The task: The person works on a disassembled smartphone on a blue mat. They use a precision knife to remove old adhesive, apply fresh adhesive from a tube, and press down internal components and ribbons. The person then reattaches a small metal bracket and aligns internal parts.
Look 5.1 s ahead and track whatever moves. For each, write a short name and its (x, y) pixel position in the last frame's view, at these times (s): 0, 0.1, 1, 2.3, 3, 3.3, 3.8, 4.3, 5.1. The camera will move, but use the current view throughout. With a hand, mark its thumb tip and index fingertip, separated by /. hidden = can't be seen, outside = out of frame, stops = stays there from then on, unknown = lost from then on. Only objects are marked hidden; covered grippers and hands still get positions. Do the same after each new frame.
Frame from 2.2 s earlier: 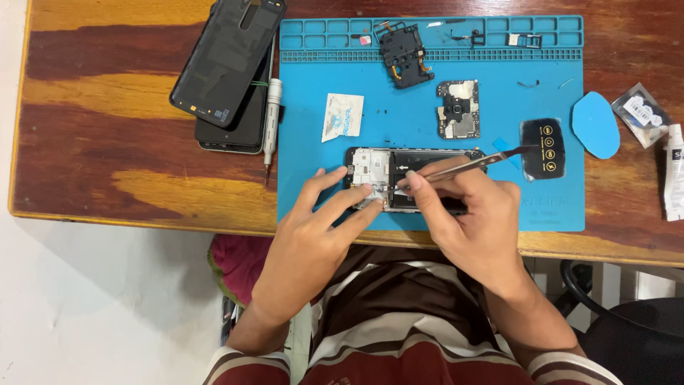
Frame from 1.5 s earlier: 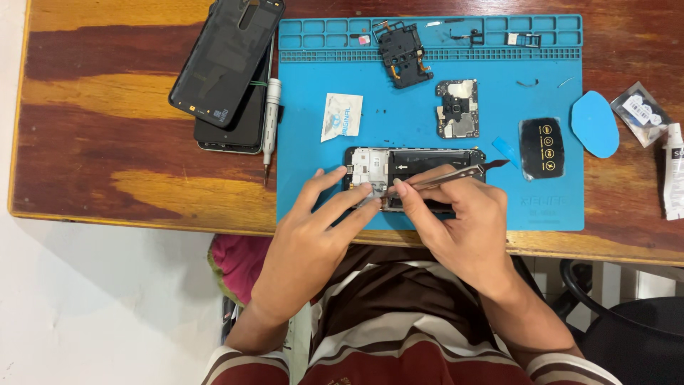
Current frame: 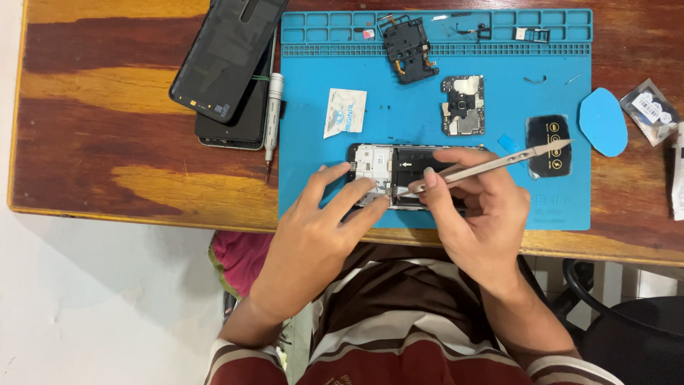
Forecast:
opened smartphone chassis: (417, 178) (419, 177) (407, 175) (402, 174) (403, 177) (410, 174) (418, 171) (418, 172) (424, 179)
silver precision knife: (489, 166) (496, 167) (458, 184) (384, 256) (447, 246) (458, 258) (463, 262) (433, 260) (460, 262)
left hand: (355, 222)/(379, 199) (360, 220)/(381, 198) (376, 241)/(374, 220) (373, 244)/(372, 205) (377, 251)/(375, 215) (388, 253)/(389, 214) (394, 246)/(396, 210) (393, 251)/(398, 211) (396, 268)/(404, 216)
right hand: (429, 175)/(441, 151) (434, 176)/(444, 152) (451, 195)/(466, 162) (394, 251)/(390, 208) (444, 227)/(433, 202) (453, 232)/(443, 214) (453, 234)/(446, 216) (439, 245)/(419, 213) (453, 245)/(441, 219)

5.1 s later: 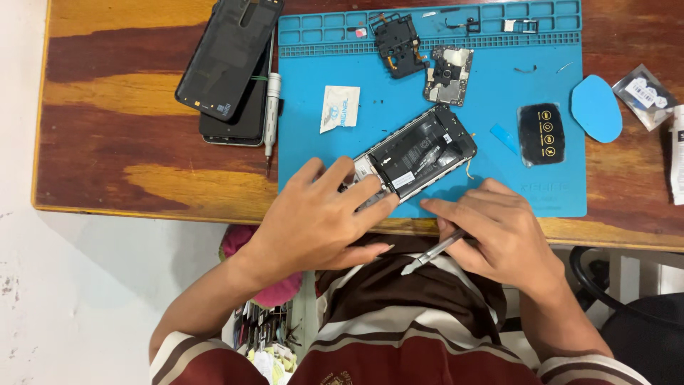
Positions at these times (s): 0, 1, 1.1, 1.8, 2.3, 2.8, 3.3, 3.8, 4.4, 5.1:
opened smartphone chassis: (408, 163) (408, 166) (408, 165) (406, 158) (404, 157) (405, 157) (407, 157) (408, 157) (426, 162) (397, 169)
silver precision knife: (447, 243) (426, 241) (426, 241) (421, 241) (418, 240) (420, 240) (424, 242) (441, 238) (528, 144) (524, 150)
black and white adhesive tube: (678, 163) (678, 163) (678, 163) (678, 163) (678, 163) (678, 163) (678, 163) (678, 163) (678, 163) (466, 250)
small white tube cap: (679, 112) (679, 112) (679, 112) (679, 112) (679, 112) (679, 112) (679, 112) (679, 112) (679, 112) (540, 152)
left hand: (384, 250)/(390, 199) (388, 251)/(388, 203) (389, 248)/(389, 202) (380, 244)/(381, 199) (375, 235)/(382, 196) (377, 235)/(382, 196) (381, 230)/(385, 195) (381, 239)/(378, 196) (405, 199)/(397, 186) (421, 286)/(417, 257)
right hand: (440, 227)/(426, 201) (431, 232)/(409, 199) (432, 229)/(409, 198) (420, 228)/(393, 194) (415, 233)/(393, 193) (418, 232)/(394, 193) (429, 228)/(406, 191) (434, 215)/(424, 190) (549, 164)/(564, 129) (473, 273)/(469, 249)

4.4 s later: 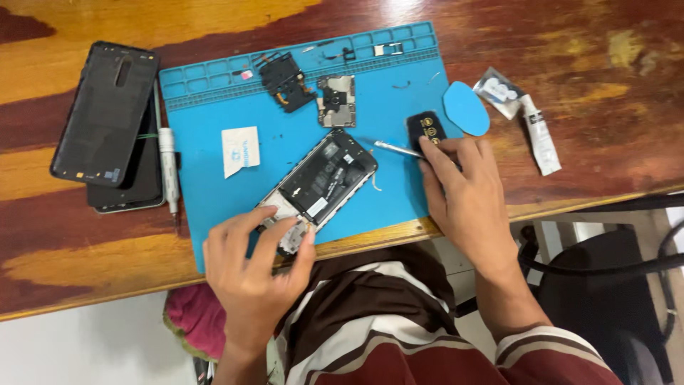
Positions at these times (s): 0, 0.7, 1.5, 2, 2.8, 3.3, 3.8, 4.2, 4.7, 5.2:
opened smartphone chassis: (317, 191) (292, 204) (292, 204) (292, 204) (292, 204) (292, 204) (287, 200) stops
black and white adhesive tube: (541, 139) (386, 260) (363, 212) (341, 214) (360, 191) (360, 186) (354, 202) (355, 205) (369, 201) (367, 214)
small white tube cap: (527, 102) (421, 159) (302, 224) (280, 232) (230, 195) stops
left hand: (305, 232)/(290, 223) (320, 319)/(304, 294) (260, 239)/(261, 247) (252, 228)/(234, 265) (204, 209)/(194, 215) (285, 260)/(255, 257) (289, 250)/(273, 245) (290, 248)/(272, 241) (287, 248)/(275, 245) (284, 251)/(277, 245)
right hand: (423, 170)/(424, 140) (377, 287)/(369, 265) (329, 237)/(318, 233) (322, 230)/(309, 227) (332, 215)/(333, 194) (331, 209)/(333, 188) (322, 223)/(325, 199) (322, 225)/(325, 200) (332, 215)/(336, 200) (336, 223)/(336, 210)

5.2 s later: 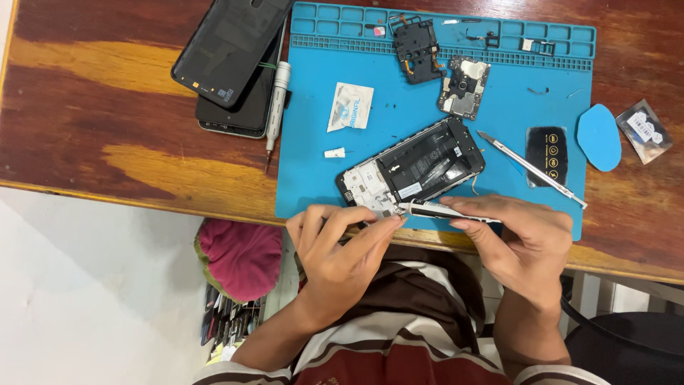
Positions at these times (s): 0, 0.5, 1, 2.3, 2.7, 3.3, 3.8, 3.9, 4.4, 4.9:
black and white adhesive tube: (451, 214) (449, 215) (449, 218) (447, 220) (447, 221) (448, 220) (454, 220) (462, 219) (580, 264) (590, 239)
left hand: (392, 226)/(396, 218) (393, 226)/(394, 220) (394, 225)/(393, 219) (396, 224)/(393, 217) (398, 224)/(393, 216) (397, 225)/(394, 218) (395, 227)/(393, 218) (395, 227)/(393, 218) (402, 228)/(393, 220) (409, 232)/(400, 213)
right hand: (456, 216)/(461, 203) (458, 215)/(461, 206) (460, 216)/(458, 205) (457, 219)/(458, 207) (458, 220)/(456, 206) (460, 222)/(457, 209) (462, 217)/(462, 209) (469, 216)/(475, 209) (608, 266)/(590, 247) (615, 242)/(605, 231)

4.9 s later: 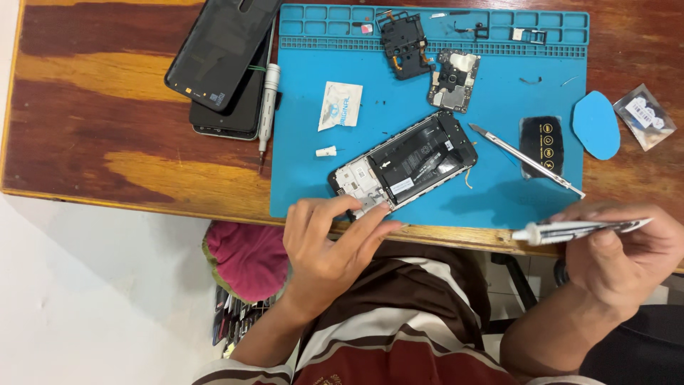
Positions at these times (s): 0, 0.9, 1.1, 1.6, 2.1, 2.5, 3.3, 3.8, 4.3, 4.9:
black and white adhesive tube: (584, 229) (302, 152) (302, 144) stops
left hand: (394, 227)/(382, 208) (307, 138)/(290, 106) (317, 137)/(277, 102) (388, 221)/(370, 185) (372, 221)/(367, 185) (382, 230)/(372, 200) (388, 221)/(375, 193) stops
right hand: (606, 231)/(596, 220) (434, 221)/(437, 202) (423, 227)/(420, 202) (410, 212)/(416, 144) (412, 210)/(435, 134) (406, 225)/(400, 207) (394, 215)/(389, 177) (395, 215)/(390, 176) (395, 215)/(390, 175) (399, 214)/(389, 185)

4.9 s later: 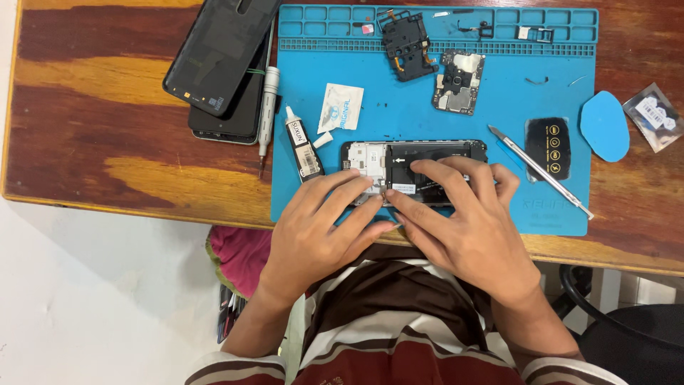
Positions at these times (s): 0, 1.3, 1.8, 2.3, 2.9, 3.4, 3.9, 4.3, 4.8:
left hand: (390, 227)/(374, 199) (367, 232)/(373, 200) (361, 227)/(374, 196) (371, 231)/(387, 209) (413, 259)/(413, 225) (437, 260)/(420, 217) (445, 255)/(430, 212) (434, 249)/(416, 208) (422, 222)/(409, 193)
right hand: (401, 223)/(390, 195) (401, 221)/(396, 194) (406, 219)/(407, 188) (436, 211)/(441, 151) (447, 203)/(468, 149) (445, 182)/(447, 142) (461, 248)/(449, 222) (447, 234)/(442, 204) (434, 220)/(432, 186)

